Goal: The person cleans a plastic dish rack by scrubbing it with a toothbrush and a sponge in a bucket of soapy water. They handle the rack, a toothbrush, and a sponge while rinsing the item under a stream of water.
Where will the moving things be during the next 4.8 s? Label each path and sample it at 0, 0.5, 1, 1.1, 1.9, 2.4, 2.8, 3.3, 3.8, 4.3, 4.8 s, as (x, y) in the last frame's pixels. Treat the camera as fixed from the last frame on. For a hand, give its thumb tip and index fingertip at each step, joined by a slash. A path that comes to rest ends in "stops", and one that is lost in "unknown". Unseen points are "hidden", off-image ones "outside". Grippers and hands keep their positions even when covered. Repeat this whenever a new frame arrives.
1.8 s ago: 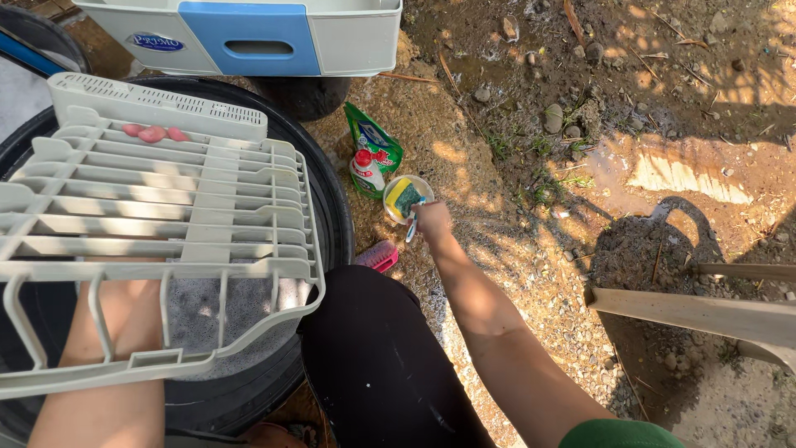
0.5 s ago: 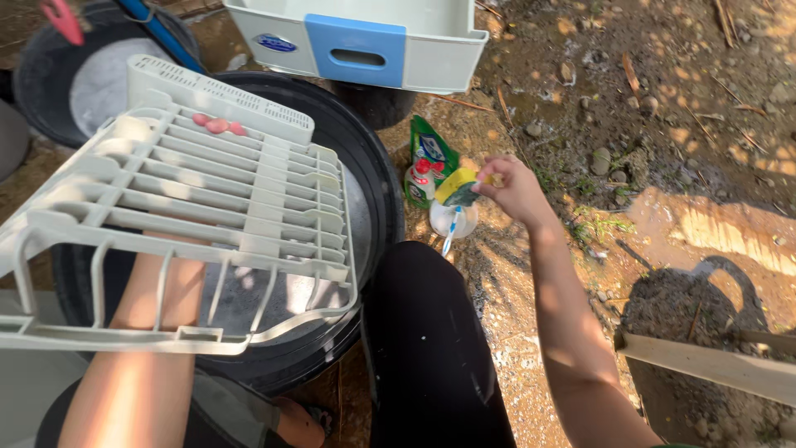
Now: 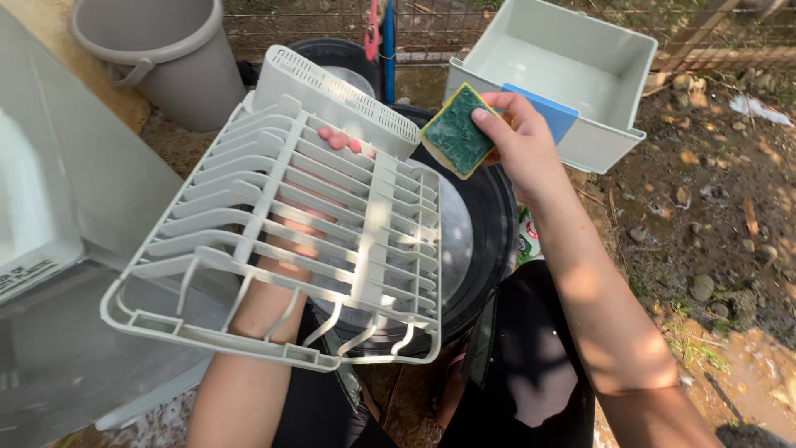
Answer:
white plastic dish rack: (292, 224) (247, 238) (261, 237) (264, 239) (260, 236) (250, 225) (245, 224) (251, 221) (228, 217) (232, 224) (233, 225)
yellow and green sponge: (460, 131) (348, 148) (360, 153) (367, 145) (386, 124) (384, 160) (387, 183) (381, 175) (404, 166) (379, 176) (406, 154)
left hand: (295, 144)/(324, 139) (250, 160)/(282, 158) (275, 148)/(300, 150) (281, 153)/(300, 152) (264, 154)/(289, 154) (251, 157)/(282, 142) (260, 147)/(295, 147) (262, 152)/(303, 149) (251, 147)/(275, 142) (242, 148)/(287, 141) (249, 146)/(283, 144)
right hand: (481, 114)/(479, 105) (338, 165)/(333, 139) (361, 163)/(348, 146) (368, 156)/(357, 137) (380, 140)/(380, 123) (385, 173)/(374, 145) (374, 190)/(368, 178) (379, 187)/(385, 162) (394, 170)/(393, 153) (371, 190)/(370, 177) (398, 145)/(399, 131)

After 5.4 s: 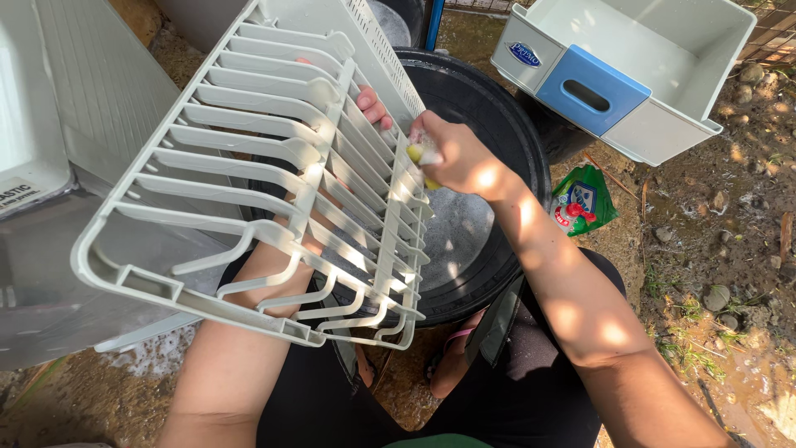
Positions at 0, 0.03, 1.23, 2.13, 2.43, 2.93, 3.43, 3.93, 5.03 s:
white plastic dish rack: (276, 180) (276, 180) (273, 165) (287, 165) (299, 166) (300, 167) (304, 171) (297, 171) (292, 170)
yellow and green sponge: (423, 159) (427, 158) (437, 164) (421, 162) (431, 159) (389, 149) (423, 134) (390, 167) (409, 153)
left hand: (304, 88)/(353, 107) (305, 87)/(356, 107) (292, 85)/(322, 73) (318, 90)/(339, 86) (323, 89)/(346, 86) (331, 96)/(360, 89) (345, 98)/(363, 97) (338, 96)/(360, 95) (335, 87)/(354, 91)
right hand: (418, 163)/(418, 140) (420, 161)/(421, 140) (429, 183)/(430, 151) (420, 184)/(421, 136) (427, 179)/(427, 141) (399, 168)/(397, 114) (412, 137)/(414, 118) (402, 185)/(409, 137) (421, 158)/(426, 135)

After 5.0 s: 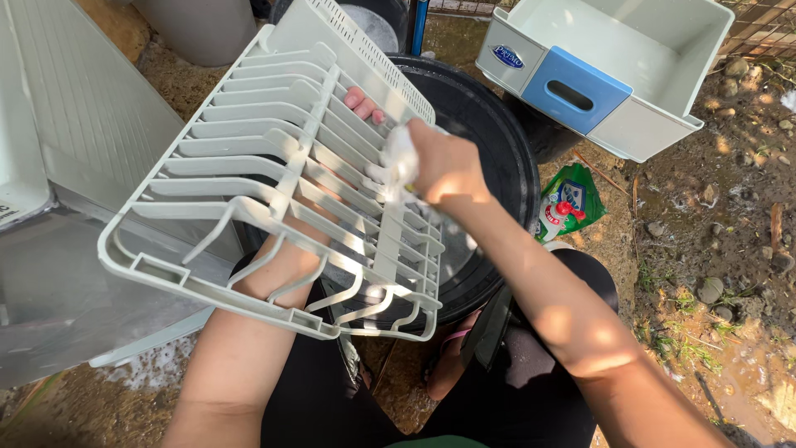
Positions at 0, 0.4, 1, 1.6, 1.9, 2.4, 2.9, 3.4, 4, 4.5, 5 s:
white plastic dish rack: (286, 180) (280, 181) (274, 184) (281, 196) (286, 198) (307, 188) (307, 183) (312, 186) (323, 188) (306, 189) (316, 182)
yellow and green sponge: (399, 159) (485, 111) (487, 101) (455, 104) (482, 95) (372, 149) (406, 174) (421, 184) (424, 161) (394, 183) (394, 171)
left hand: (325, 99)/(343, 102) (306, 99)/(324, 100) (296, 93)/(325, 102) (299, 89)/(328, 104) (307, 91)/(335, 111) (339, 112)/(370, 107) (339, 97)/(371, 97) (316, 85)/(361, 105) (333, 78)/(385, 113) (315, 87)/(359, 103) (339, 85)/(382, 111)
right hand: (411, 164)/(414, 142) (493, 78)/(474, 94) (504, 78)/(484, 74) (453, 113)/(459, 77) (488, 107)/(495, 67) (363, 160)/(360, 105) (412, 181)/(403, 148) (422, 193)/(419, 168) (423, 160)/(426, 135) (386, 188)/(388, 161) (392, 184)/(388, 161)

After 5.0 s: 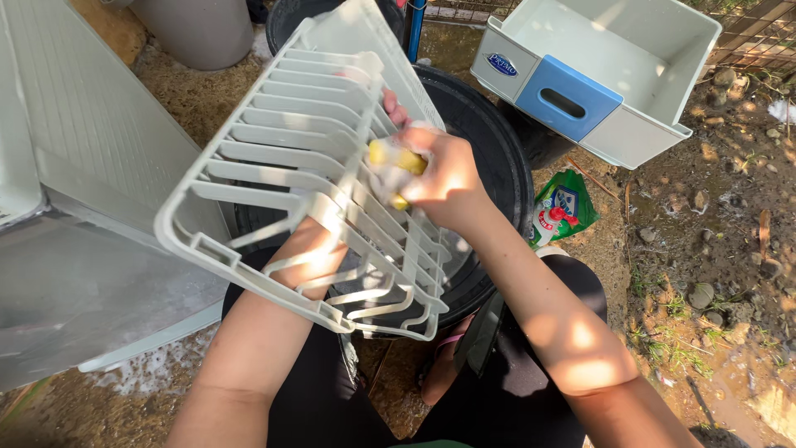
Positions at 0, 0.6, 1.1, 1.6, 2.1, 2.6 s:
white plastic dish rack: (317, 180) (296, 159) (277, 167) (320, 165) (318, 149) (328, 131)
yellow and green sponge: (396, 171) (405, 169) (465, 151) (580, 257) (556, 267) hidden
left hand: (343, 85)/(384, 111) (315, 84)/(336, 87) (282, 99)/(298, 98) (254, 122)/(269, 127) (292, 109)/(316, 105) (337, 69)/(345, 67)
right hand: (393, 184)/(390, 160) (394, 179)/(395, 154) (455, 155)/(467, 141) (595, 251)/(581, 240) (571, 196)/(561, 197) outside

